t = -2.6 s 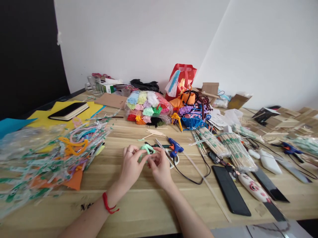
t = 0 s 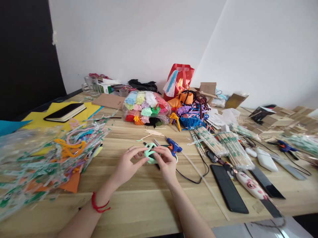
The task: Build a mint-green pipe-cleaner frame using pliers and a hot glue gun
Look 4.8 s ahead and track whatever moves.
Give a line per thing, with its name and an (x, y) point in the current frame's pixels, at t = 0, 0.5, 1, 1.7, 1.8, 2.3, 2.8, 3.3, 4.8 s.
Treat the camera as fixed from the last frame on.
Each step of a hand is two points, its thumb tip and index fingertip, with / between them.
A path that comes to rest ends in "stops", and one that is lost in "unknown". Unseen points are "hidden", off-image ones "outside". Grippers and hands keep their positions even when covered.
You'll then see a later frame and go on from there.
left hand: (148, 158)/(149, 150) (144, 154)/(148, 146) (144, 156)/(147, 152) (143, 159)/(151, 155) (142, 159)/(150, 155) (145, 159)/(152, 152) (145, 160)/(152, 153) (145, 158)/(151, 151) (150, 164)/(148, 162)

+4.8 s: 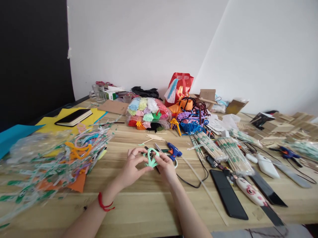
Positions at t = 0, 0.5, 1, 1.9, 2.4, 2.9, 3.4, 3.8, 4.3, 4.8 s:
mint-green pipe-cleaner frame: (153, 157) (153, 159) (147, 161) (146, 157) (146, 157) (148, 155) (147, 152) (148, 153) (151, 154) (151, 153)
left hand: (151, 167)/(149, 165) (153, 169)/(150, 165) (146, 155)/(146, 158) (145, 154)/(144, 158) (144, 153)/(147, 157) (147, 156)/(147, 159) (148, 158)/(148, 163) (146, 155)/(144, 155) (142, 157)/(142, 160) (142, 156)/(142, 160)
right hand: (156, 157)/(154, 153) (158, 157)/(156, 155) (155, 155)/(155, 153) (149, 162)/(151, 162) (150, 161)/(152, 160) (149, 165)/(151, 152) (150, 159)/(150, 152) (149, 161)/(152, 156) (152, 160)/(155, 157) (152, 158)/(155, 157)

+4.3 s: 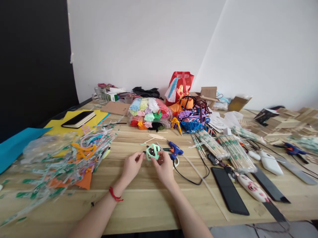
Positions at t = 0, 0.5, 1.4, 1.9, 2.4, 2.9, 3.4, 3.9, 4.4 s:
mint-green pipe-cleaner frame: (153, 153) (153, 152) (152, 151) (153, 152) (152, 153) (152, 156) (152, 155) (152, 155) (147, 159)
left hand: (144, 155)/(145, 158) (144, 155)/(144, 158) (146, 155)/(146, 156) (146, 156)/(146, 156) (145, 157)/(145, 159) (140, 154)/(140, 156) (133, 148)/(133, 151) (140, 153)/(141, 155) (146, 156)/(147, 158)
right hand: (153, 158)/(157, 155) (153, 156)/(157, 155) (152, 158)/(155, 156) (153, 158)/(156, 157) (151, 159)/(155, 158) (151, 159)/(156, 159) (157, 153)/(158, 155) (159, 154)/(157, 151) (153, 158)/(153, 155)

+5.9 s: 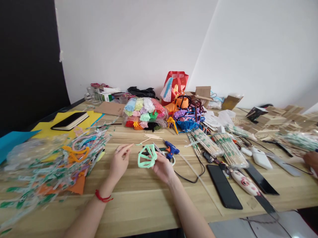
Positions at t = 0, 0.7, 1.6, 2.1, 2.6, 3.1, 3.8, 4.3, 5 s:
mint-green pipe-cleaner frame: (147, 157) (147, 155) (145, 167) (146, 168) (146, 167) (143, 167) (142, 168) (143, 172) (140, 170)
left hand: (130, 151)/(133, 146) (145, 160)/(147, 157) (144, 163)/(146, 161) (142, 165)/(142, 166) (141, 162)/(141, 162) (141, 161)/(141, 161) (144, 162)/(145, 161) (141, 165)/(142, 168) (141, 163)/(143, 160)
right hand: (154, 155)/(153, 154) (148, 158)/(146, 154) (148, 164)/(145, 162) (147, 164)/(146, 169) (147, 162)/(147, 162) (148, 161)/(147, 161) (145, 163)/(146, 162) (150, 168)/(146, 168) (151, 167)/(149, 166)

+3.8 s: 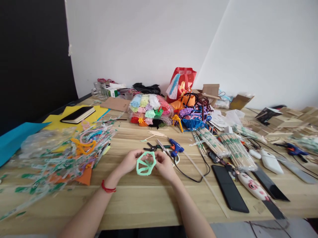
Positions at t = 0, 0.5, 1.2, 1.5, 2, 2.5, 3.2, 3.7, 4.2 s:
mint-green pipe-cleaner frame: (146, 164) (148, 168) (145, 166) (148, 156) (149, 162) (148, 160) (152, 167) (148, 172) (144, 175)
left hand: (149, 158)/(149, 157) (146, 160)/(147, 164) (146, 159)/(148, 156) (144, 155)/(146, 151) (149, 162)/(148, 161) (148, 157)/(150, 155) (145, 162)/(149, 163) (146, 163)/(143, 170) unknown
right hand: (149, 160)/(150, 158) (155, 165)/(150, 164) (156, 163)/(153, 163) (156, 157)/(154, 155) (152, 160)/(150, 156) (151, 160)/(153, 157) (151, 163)/(152, 161) (157, 166)/(152, 166) (157, 166)/(154, 167)

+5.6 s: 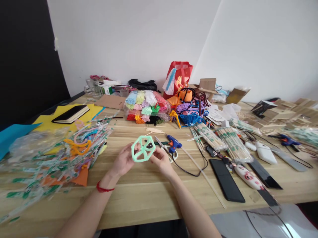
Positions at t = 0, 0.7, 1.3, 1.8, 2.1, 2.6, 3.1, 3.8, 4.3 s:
mint-green pipe-cleaner frame: (143, 149) (149, 149) (146, 150) (142, 152) (149, 149) (150, 145) (150, 146) (144, 150) (147, 153)
left hand: (136, 148)/(137, 151) (140, 151)/(145, 152) (136, 152)/(137, 156) (132, 149)/(133, 153) (134, 146)/(136, 144) (142, 154)/(147, 155) (140, 155)/(142, 158) (133, 155)/(134, 156) (138, 153)/(138, 151)
right hand: (148, 156)/(149, 156) (146, 157)/(144, 158) (145, 161)/(142, 163) (146, 162)/(145, 156) (147, 159)/(145, 156) (149, 157)/(148, 156) (148, 160)/(147, 162) (151, 161)/(148, 155) (147, 164)/(145, 165)

